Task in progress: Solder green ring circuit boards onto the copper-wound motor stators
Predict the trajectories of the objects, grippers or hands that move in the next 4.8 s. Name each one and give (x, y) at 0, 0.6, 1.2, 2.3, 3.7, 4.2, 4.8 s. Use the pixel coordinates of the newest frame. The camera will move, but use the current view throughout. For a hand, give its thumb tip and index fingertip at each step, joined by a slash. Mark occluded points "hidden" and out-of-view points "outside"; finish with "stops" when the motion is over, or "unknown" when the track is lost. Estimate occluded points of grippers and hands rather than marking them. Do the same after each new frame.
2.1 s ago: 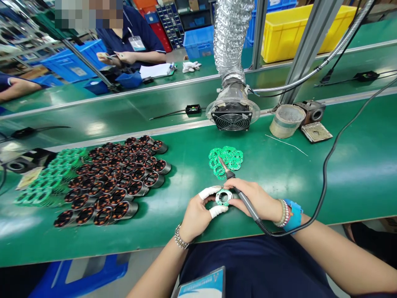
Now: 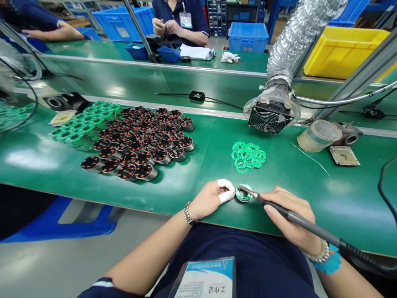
soldering iron: (287, 214) (285, 211) (263, 197) (268, 199) (294, 221) (296, 211) (272, 203)
left hand: (238, 195)/(234, 195) (236, 194)/(233, 194) (231, 191)/(233, 189) (250, 196)/(243, 195) (244, 196)/(240, 198) (244, 196)/(240, 198) (246, 212)/(245, 210)
right hand: (268, 206)/(259, 198) (266, 205)/(258, 200) (247, 199)/(241, 187) (253, 195)/(250, 186) (274, 214)/(265, 208) (275, 205)/(267, 195) (255, 204)/(253, 189)

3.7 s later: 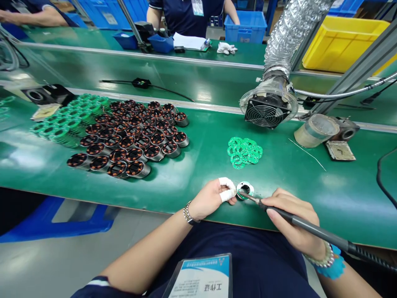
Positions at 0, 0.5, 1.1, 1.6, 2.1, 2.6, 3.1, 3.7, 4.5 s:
soldering iron: (289, 218) (292, 207) (268, 199) (261, 198) (277, 207) (297, 226) (295, 225) (351, 164) (260, 196)
left hand: (240, 193)/(236, 194) (240, 193)/(236, 194) (241, 208)/(241, 207) (246, 198)/(242, 199) (244, 199)/(238, 198) (242, 199)/(237, 199) (242, 199)/(238, 199) (245, 199)/(239, 199) (237, 192)/(233, 191)
right hand: (270, 211)/(261, 205) (270, 202)/(263, 192) (251, 200)/(249, 185) (250, 194)/(245, 190) (260, 200)/(257, 197) (279, 219)/(268, 213) (277, 217)/(266, 212) (338, 150)/(338, 139) (243, 197)/(245, 183)

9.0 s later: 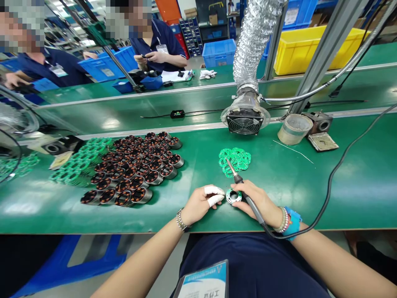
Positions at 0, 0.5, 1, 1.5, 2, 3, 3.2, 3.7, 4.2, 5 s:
left hand: (223, 198)/(224, 197) (227, 195)/(224, 198) (222, 195)/(223, 194) (227, 195)/(226, 196) (231, 194)/(224, 191) (226, 196)/(225, 202) (224, 202)/(226, 195) (226, 196)/(224, 202) (225, 197)/(223, 200) (226, 207)/(227, 186)

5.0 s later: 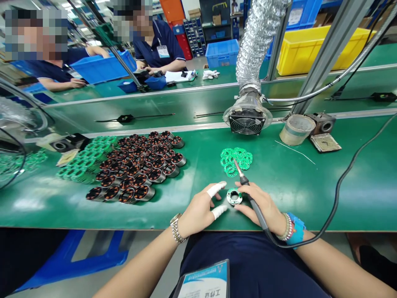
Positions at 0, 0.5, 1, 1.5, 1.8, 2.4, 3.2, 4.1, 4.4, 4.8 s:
soldering iron: (253, 203) (302, 165) (280, 176) (249, 168) (259, 199) (251, 210) (278, 212) (287, 213) stops
motor stator with green ring board: (234, 198) (210, 107) (176, 124) stops
copper-wound motor stator: (179, 160) (179, 160) (179, 160) (177, 159) (190, 167) (222, 205) (225, 205) (227, 203) stops
green ring circuit board: hidden hidden hidden (238, 164) (250, 194) (235, 207) (249, 202) stops
left hand: (228, 205)/(229, 184) (218, 131)/(213, 127) (207, 122)/(201, 110) (181, 165)/(178, 157) (196, 171)/(196, 169) (221, 222)/(220, 194) (226, 215)/(228, 198) (229, 212)/(230, 195) stops
right hand: (238, 205)/(237, 191) (284, 162)/(288, 154) (269, 175)/(266, 163) (242, 167)/(237, 160) (250, 198)/(244, 188) (239, 211)/(234, 206) (262, 207)/(257, 204) (270, 210)/(265, 206) (270, 211)/(265, 207) (271, 213)/(264, 210)

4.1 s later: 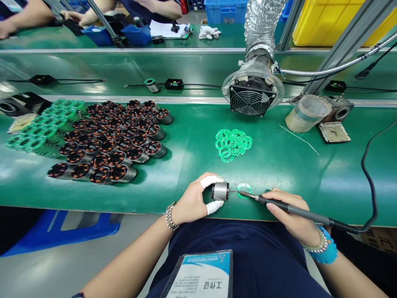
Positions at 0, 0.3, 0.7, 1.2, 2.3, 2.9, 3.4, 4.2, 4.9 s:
soldering iron: (287, 208) (287, 208) (288, 212) (319, 186) (277, 200) (277, 190) (262, 190) (238, 188) (253, 193)
green ring circuit board: (244, 190) (244, 190) (244, 190) (244, 190) (252, 189) (250, 188) (242, 193) (225, 192) (224, 192)
left hand: (221, 201)/(225, 184) (221, 201)/(225, 185) (221, 201)/(226, 185) (220, 201)/(226, 187) (225, 206)/(230, 182) (231, 204)/(226, 183) (231, 203)/(225, 183) (227, 202)/(224, 191) (218, 200)/(222, 194)
right hand: (268, 203)/(263, 198) (268, 204)/(262, 200) (268, 207)/(261, 203) (299, 176)/(294, 170) (257, 191)/(256, 183) (251, 189)/(257, 172) (242, 208)/(246, 180) (220, 209)/(219, 185) (238, 194)/(235, 178)

